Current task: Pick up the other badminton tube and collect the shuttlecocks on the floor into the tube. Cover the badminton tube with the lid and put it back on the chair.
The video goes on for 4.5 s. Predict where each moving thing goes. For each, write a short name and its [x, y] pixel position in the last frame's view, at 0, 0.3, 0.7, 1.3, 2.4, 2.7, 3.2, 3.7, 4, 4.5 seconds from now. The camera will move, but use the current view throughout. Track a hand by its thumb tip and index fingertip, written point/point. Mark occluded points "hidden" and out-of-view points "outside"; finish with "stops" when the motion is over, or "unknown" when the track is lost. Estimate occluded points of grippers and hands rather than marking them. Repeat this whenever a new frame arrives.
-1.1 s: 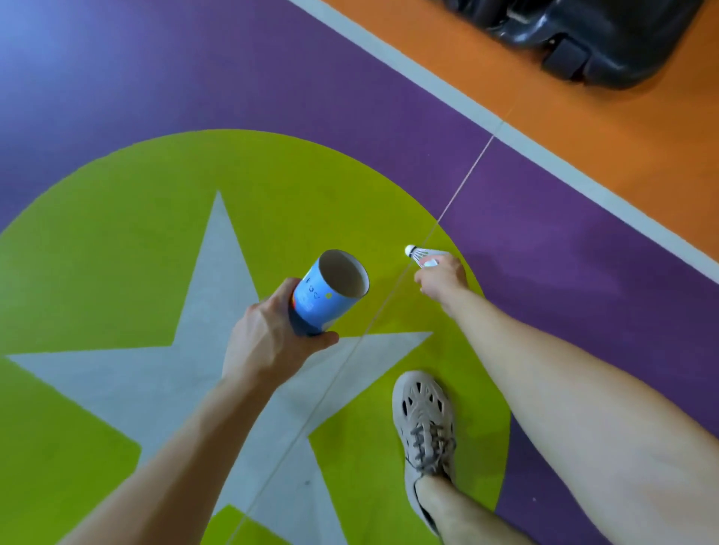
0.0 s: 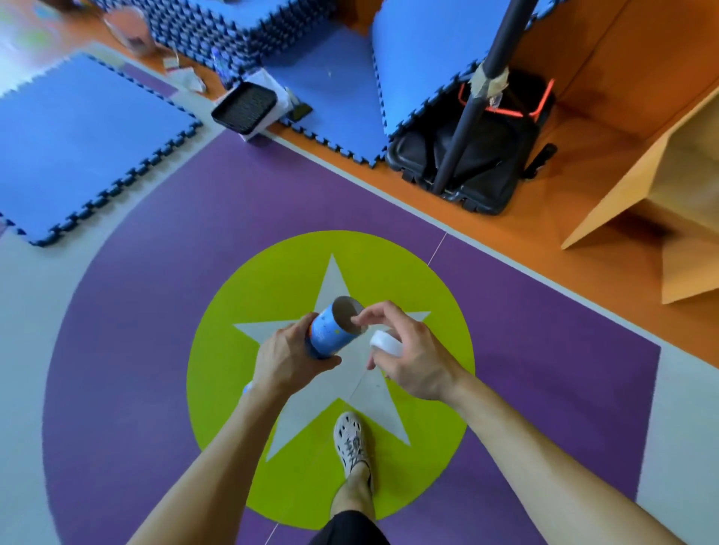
light blue badminton tube: [319, 339] [304, 490] outside outside hidden hidden hidden hidden hidden outside
white round tube lid: [385, 343] [463, 541] outside hidden hidden hidden hidden hidden hidden outside
left hand: [343, 357]/[323, 317] [343, 528]/[309, 453] outside unknown
right hand: [380, 351]/[364, 325] outside/[442, 517] outside unknown

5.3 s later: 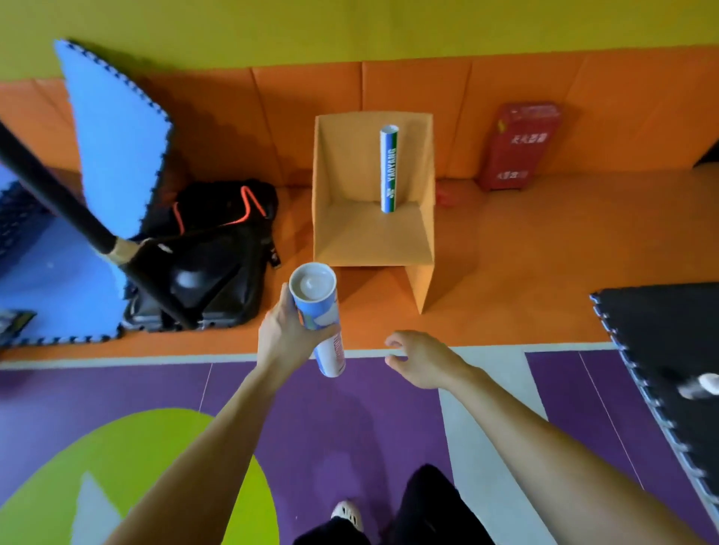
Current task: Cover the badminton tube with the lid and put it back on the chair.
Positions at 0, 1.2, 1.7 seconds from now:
light blue badminton tube: [321, 320] [357, 161] [365, 157]
white round tube lid: [312, 281] [356, 150] [363, 148]
blue, white and green badminton tube: [389, 170] [385, 153] [385, 165]
left hand: [340, 327]/[309, 292] [367, 160]/[353, 151] [373, 156]/[364, 150]
right hand: [387, 356]/[388, 342] [387, 141]/[393, 131] [384, 149]/[391, 134]

